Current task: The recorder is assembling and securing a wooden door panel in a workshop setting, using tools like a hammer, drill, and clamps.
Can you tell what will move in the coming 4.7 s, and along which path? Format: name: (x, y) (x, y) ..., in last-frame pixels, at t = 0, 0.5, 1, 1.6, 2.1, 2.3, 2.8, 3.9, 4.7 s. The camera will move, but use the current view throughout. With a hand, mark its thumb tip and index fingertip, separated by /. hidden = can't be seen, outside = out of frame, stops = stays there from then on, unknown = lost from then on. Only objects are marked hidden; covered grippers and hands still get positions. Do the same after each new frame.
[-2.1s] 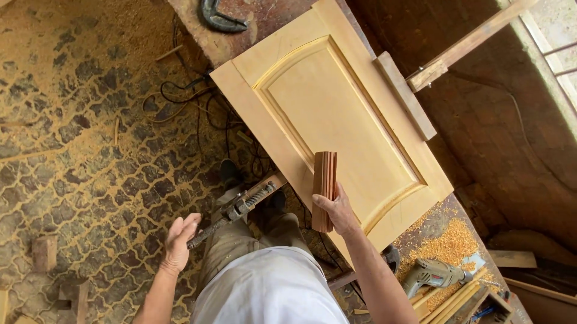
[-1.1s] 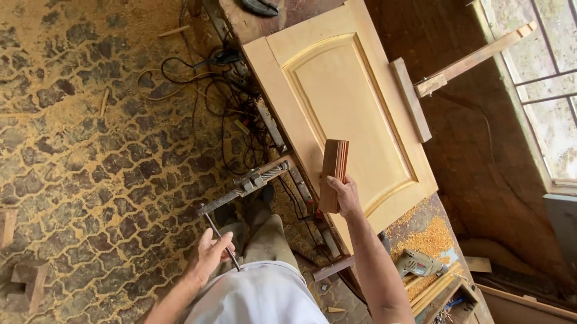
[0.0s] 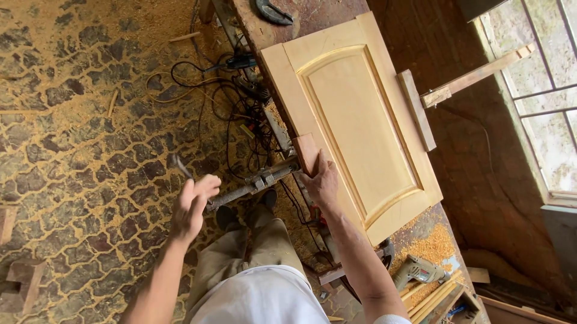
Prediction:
reddish-brown wooden block: (307, 157) (315, 174) (295, 202) (304, 190) (313, 165) (308, 163) (306, 158) (299, 156) (297, 156)
long bar clamp with metal crank screw: (254, 185) (256, 184) (270, 185) (270, 185) (265, 188) (261, 186) (266, 187) (261, 183) (257, 180)
left hand: (199, 191)/(213, 178) (217, 218)/(208, 212) (259, 194)/(256, 194) (208, 187)/(213, 184) (198, 221)/(227, 227) (222, 234)/(228, 239) (178, 162)/(191, 161) (214, 209)/(218, 222) (208, 178)/(204, 190)
right hand: (299, 176)/(324, 151) (313, 181)/(314, 169) (333, 212)/(321, 184) (302, 220)/(316, 208) (307, 192)/(330, 178) (304, 191)/(327, 170) (303, 188)/(323, 170) (298, 184)/(316, 162) (295, 187)/(314, 161)

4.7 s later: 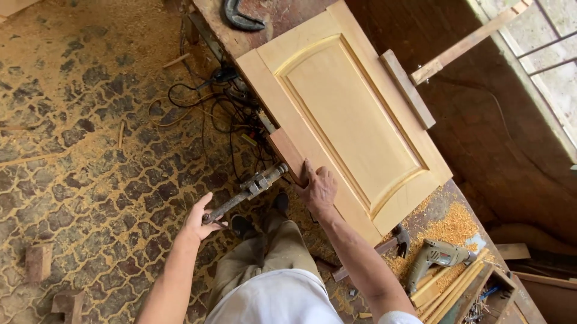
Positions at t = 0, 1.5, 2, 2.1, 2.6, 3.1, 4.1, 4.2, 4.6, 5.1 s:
left hand: (208, 194)/(208, 205) (228, 228)/(244, 230) (239, 255)/(241, 262) (238, 251)/(241, 258) (230, 248)/(236, 261) (252, 298)/(256, 306) (248, 279)/(254, 275) (238, 259)/(246, 262) (142, 166)/(159, 173) (221, 238)/(223, 231)

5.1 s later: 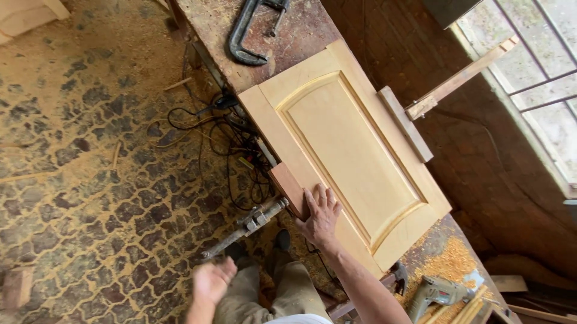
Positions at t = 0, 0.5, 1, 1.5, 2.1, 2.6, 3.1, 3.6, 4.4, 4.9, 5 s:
long bar clamp with metal crank screw: (252, 223) (253, 219) (254, 221) (253, 224) (227, 214) (238, 208) (250, 214) (246, 210) (253, 224) stops
claw hammer with dark wooden handle: (389, 280) (389, 280) (389, 280) (389, 280) (389, 280) (389, 280) (389, 280) (389, 280) (402, 275) (396, 257) (401, 272)
light wooden door panel: (346, 157) (346, 157) (346, 157) (346, 157) (346, 157) (351, 154) (343, 148) (365, 157) (397, 163) (346, 162) (347, 162)
left hand: (219, 267)/(222, 259) (225, 299)/(234, 299) (234, 259)/(248, 267) (193, 212)/(188, 213) (136, 175)/(146, 183) (162, 171)/(162, 171) (212, 304)/(209, 307) (217, 299)/(219, 300) (386, 274)/(381, 250) (390, 258)/(386, 253) (397, 267)/(395, 266)
right hand: (297, 224)/(307, 190) (297, 221)/(308, 187) (301, 223)/(309, 189) (302, 226)/(308, 191) (314, 221)/(333, 203) (382, 255)/(366, 250) (380, 256)/(371, 246) (376, 267)/(363, 264) (376, 303)/(382, 304) (340, 282)/(333, 279) (339, 280)/(330, 279)

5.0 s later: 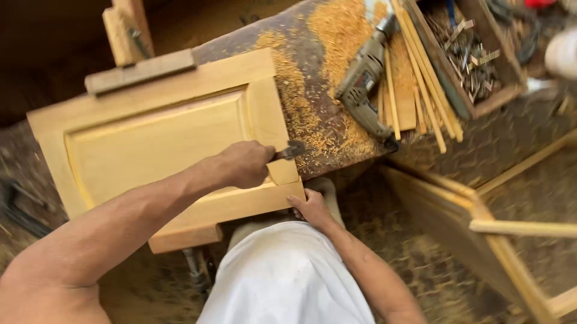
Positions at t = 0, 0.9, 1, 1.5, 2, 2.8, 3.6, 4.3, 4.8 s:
claw hammer with dark wooden handle: (278, 155) (269, 126) (262, 116) (231, 89) (233, 95) (163, 253) (53, 239) (48, 193) (43, 209)
light wooden door panel: (162, 148) (179, 136) (177, 133) (185, 159) (195, 166) (205, 153) (203, 147) (199, 153) (201, 143)
left hand: (261, 166)/(268, 159) (335, 156)/(303, 153) (298, 145)/(294, 140) (309, 98)/(302, 97) (280, 113)/(275, 104) (185, 236)/(188, 220) (66, 222)/(74, 208) (53, 176)/(60, 162) (49, 193)/(59, 178)
right hand: (288, 198)/(291, 199) (287, 202)/(293, 206) (287, 204)/(291, 207) (282, 204)/(286, 205) (285, 205)/(291, 208) (301, 155)/(301, 157) (313, 135)/(330, 149) (313, 137)/(322, 152) (313, 128)/(327, 142)

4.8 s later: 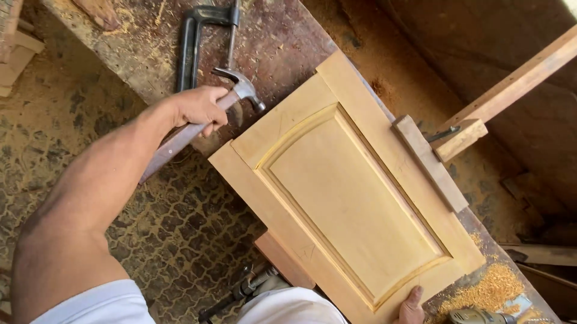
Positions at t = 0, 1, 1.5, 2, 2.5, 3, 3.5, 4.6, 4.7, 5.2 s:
long bar clamp with metal crank screw: (243, 289) (243, 289) (243, 289) (243, 289) (243, 289) (243, 289) (243, 289) (221, 248) (225, 247) (256, 251)
claw hammer with dark wooden handle: (197, 126) (212, 125) (263, 250) outside (458, 298) (438, 302) (450, 317) (429, 309) stops
light wooden door panel: (347, 200) (331, 197) (320, 191) (322, 184) (329, 186) (325, 197) (330, 183) stops
left hand: (221, 121)/(229, 101) (235, 116)/(240, 99) (260, 231)/(256, 219) (395, 310)/(406, 305) (435, 299)/(438, 288) (427, 293)/(428, 285) (429, 296)/(423, 287) (217, 314)/(216, 316) (222, 312)/(229, 310) (237, 278)/(236, 276)
right hand: (419, 284)/(403, 284) (415, 278)/(401, 285) (409, 288)/(386, 280) (366, 299)/(353, 285) (364, 300)/(356, 290) (365, 305)/(356, 297) outside/(341, 306) (303, 216)/(315, 193) (295, 206)/(309, 179) (285, 207)/(297, 166)

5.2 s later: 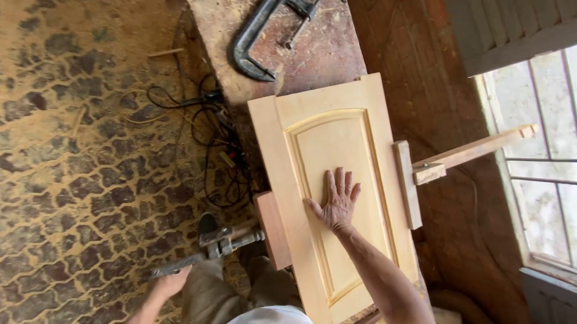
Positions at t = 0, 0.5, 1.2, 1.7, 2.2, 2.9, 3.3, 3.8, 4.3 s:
long bar clamp with metal crank screw: (219, 248) (226, 252) (228, 263) (222, 251) (225, 253) (262, 245) (250, 251) (239, 248) (249, 251)
left hand: (184, 270)/(182, 268) (183, 272)/(194, 269) (181, 239)/(176, 228) (189, 218)/(192, 219) (185, 218)/(186, 216) (139, 255)/(148, 272) (169, 246)/(161, 263) (175, 251)/(163, 254) (171, 266)/(161, 259)
right hand: (307, 201)/(332, 172) (311, 198)/(335, 175) (310, 201)/(330, 179) (291, 211)/(303, 188) (270, 223)/(289, 186) (270, 216)/(292, 183) (270, 211)/(293, 179) (273, 209)/(297, 178) (381, 193)/(408, 180)

